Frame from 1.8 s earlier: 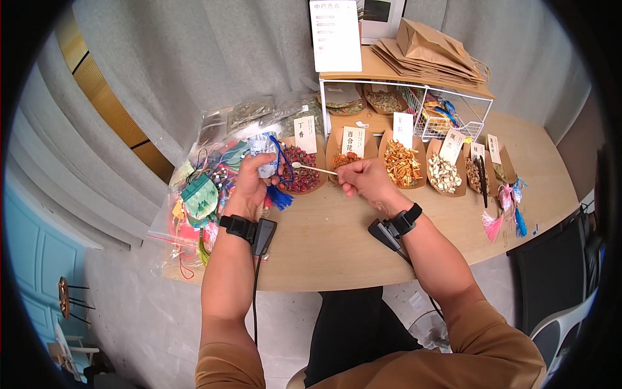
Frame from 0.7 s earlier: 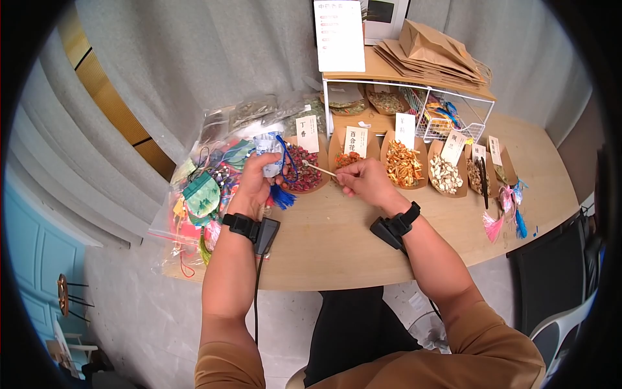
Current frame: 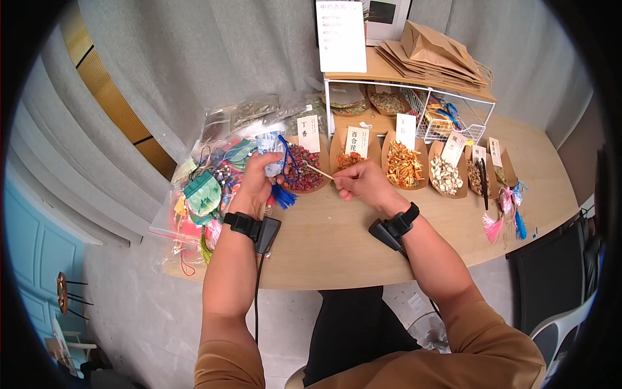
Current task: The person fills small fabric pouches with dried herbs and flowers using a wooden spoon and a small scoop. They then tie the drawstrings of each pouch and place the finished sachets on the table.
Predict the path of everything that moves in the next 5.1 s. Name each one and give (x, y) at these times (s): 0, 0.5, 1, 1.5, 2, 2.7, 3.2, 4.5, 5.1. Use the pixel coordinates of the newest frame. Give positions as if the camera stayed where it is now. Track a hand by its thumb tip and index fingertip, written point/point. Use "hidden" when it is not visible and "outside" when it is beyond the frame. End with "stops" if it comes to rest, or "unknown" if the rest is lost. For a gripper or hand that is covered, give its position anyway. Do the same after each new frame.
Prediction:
small light wooden spoon: (322, 172) (321, 172) (319, 173) (318, 169) (325, 148) (332, 142) (331, 171) (323, 171) (329, 154)
left hand: (279, 152)/(286, 150) (279, 152)/(286, 150) (279, 153)/(286, 151) (278, 153)/(284, 150) (284, 157)/(287, 155) (289, 161)/(291, 157) (281, 155)/(284, 155) (282, 156)/(285, 155) (284, 162)/(284, 157)
right hand: (338, 179)/(335, 183) (339, 180)/(335, 184) (339, 180)/(336, 184) (339, 178)/(336, 182) (347, 163)/(341, 162) (353, 160)/(350, 155) (353, 174)/(349, 173) (343, 173)/(341, 178) (349, 161)/(344, 163)

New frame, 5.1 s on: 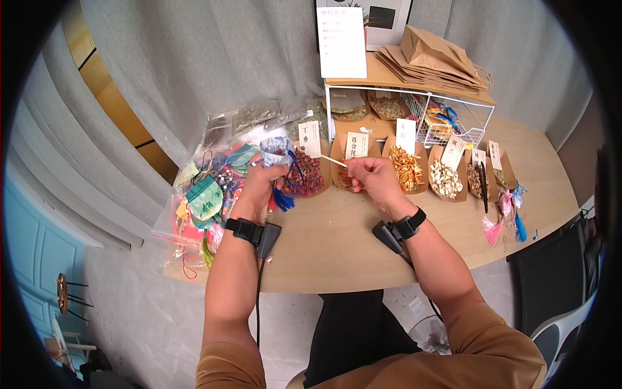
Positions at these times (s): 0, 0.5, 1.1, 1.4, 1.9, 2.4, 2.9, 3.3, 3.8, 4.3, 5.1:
blue and white pouch with blue tassel: (275, 155) (283, 160) (277, 163) (282, 170) (303, 189) (332, 238) (364, 248) (364, 246) (382, 242) (391, 247) (449, 258)
small light wooden spoon: (329, 159) (317, 154) (320, 175) stops
left hand: (285, 167)/(286, 162) (293, 176)/(294, 164) (287, 176)/(296, 150) (301, 188)/(302, 150) (320, 208)/(319, 159) (337, 258)/(345, 229) (340, 226)/(361, 224) (325, 222)/(343, 226) (328, 220)/(350, 232) (348, 219)/(364, 238) (437, 255)/(436, 279)
right hand: (349, 166)/(345, 168) (351, 165)/(348, 160) (341, 182)/(339, 179) (344, 177)/(343, 173) (346, 206)/(344, 192) (360, 237)/(369, 239) (392, 244)/(393, 254) (411, 240)/(412, 252) (428, 225)/(424, 234) (438, 220)/(438, 234) (448, 267)/(453, 250)

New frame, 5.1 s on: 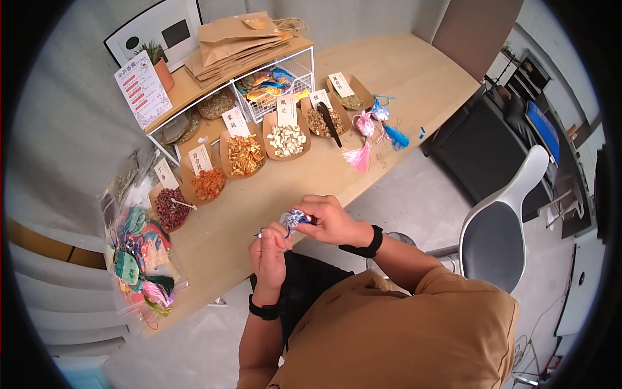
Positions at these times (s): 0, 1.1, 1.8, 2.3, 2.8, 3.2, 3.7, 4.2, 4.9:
blue and white pouch with blue tassel: (294, 219) hidden (376, 131) stops
green pouch with dark green tassel: (127, 267) (127, 267) (127, 267) (128, 265) (104, 282) (118, 306) (228, 242) (225, 248) (235, 233)

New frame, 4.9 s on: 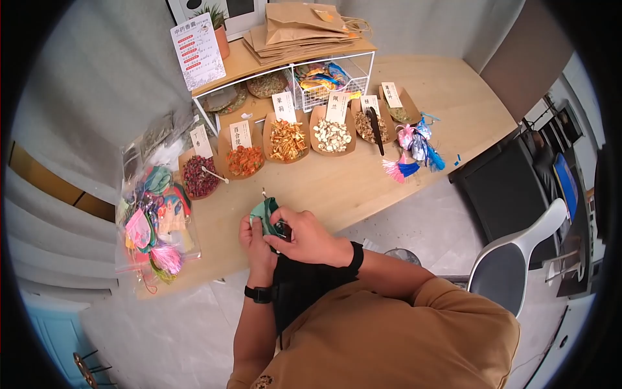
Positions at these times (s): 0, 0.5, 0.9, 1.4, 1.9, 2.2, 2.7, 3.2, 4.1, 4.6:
green pouch with dark green tassel: (266, 216) (247, 227) (251, 234) (252, 238) (241, 255) (236, 260) (241, 258) (243, 256) (242, 251) (266, 189)
dark brown wooden scoop: (375, 130) (375, 130) (375, 130) (375, 130) (375, 130) (375, 130) (375, 130) (373, 121) (383, 124) (347, 113)
left hand: (257, 218)/(259, 214) (241, 232)/(238, 228) (252, 232)/(249, 242) (240, 240)/(234, 241) (251, 269)/(241, 254) (255, 269)/(243, 256) (268, 263)/(225, 243) (262, 267)/(242, 243) (257, 261)/(239, 237) (284, 212)/(278, 182)
right hand: (269, 239)/(276, 223) (260, 248)/(261, 236) (260, 256)/(259, 240) (256, 254)/(260, 241) (249, 263)/(246, 250) (241, 273)/(240, 261) (254, 279)/(249, 265) (359, 148)/(372, 135) (390, 134)/(392, 133) (367, 96)/(369, 114)

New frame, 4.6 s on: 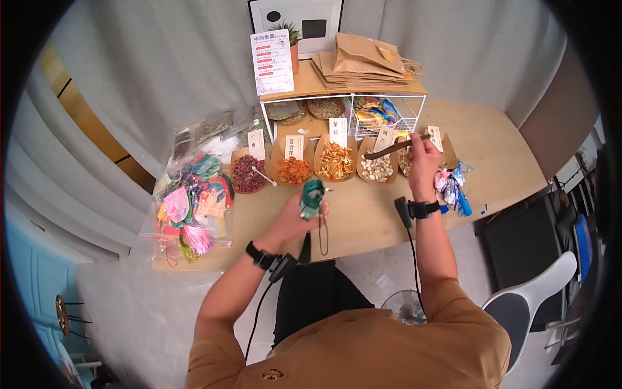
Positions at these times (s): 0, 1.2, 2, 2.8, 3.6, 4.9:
green pouch with dark green tassel: (312, 197) (317, 187) stops
dark brown wooden scoop: (394, 148) (359, 152) (355, 159) (355, 153) (356, 152) (364, 148)
left hand: (324, 221)/(324, 193) (324, 212)/(327, 183) (330, 209)/(328, 181) stops
right hand: (414, 134)/(413, 150) (351, 150)/(352, 151) (353, 148)/(345, 145) (348, 150)/(352, 155) (347, 151)/(346, 147) (356, 145)/(359, 148)

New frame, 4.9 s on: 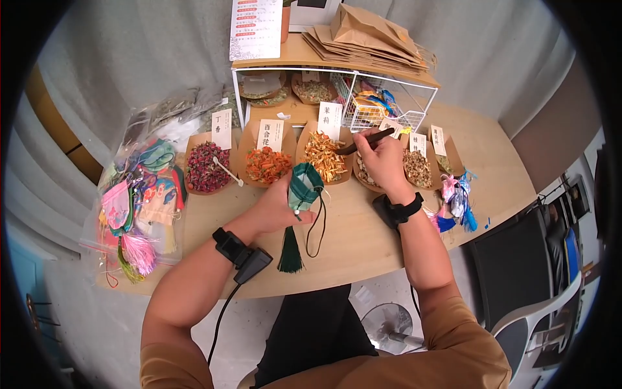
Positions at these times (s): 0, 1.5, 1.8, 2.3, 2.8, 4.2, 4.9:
right hand: (357, 137)/(360, 141) (354, 139)/(347, 130) (368, 129)/(363, 132) (357, 139)/(358, 141) (354, 139)/(355, 141) (358, 137)/(355, 129) (353, 141)/(352, 133)

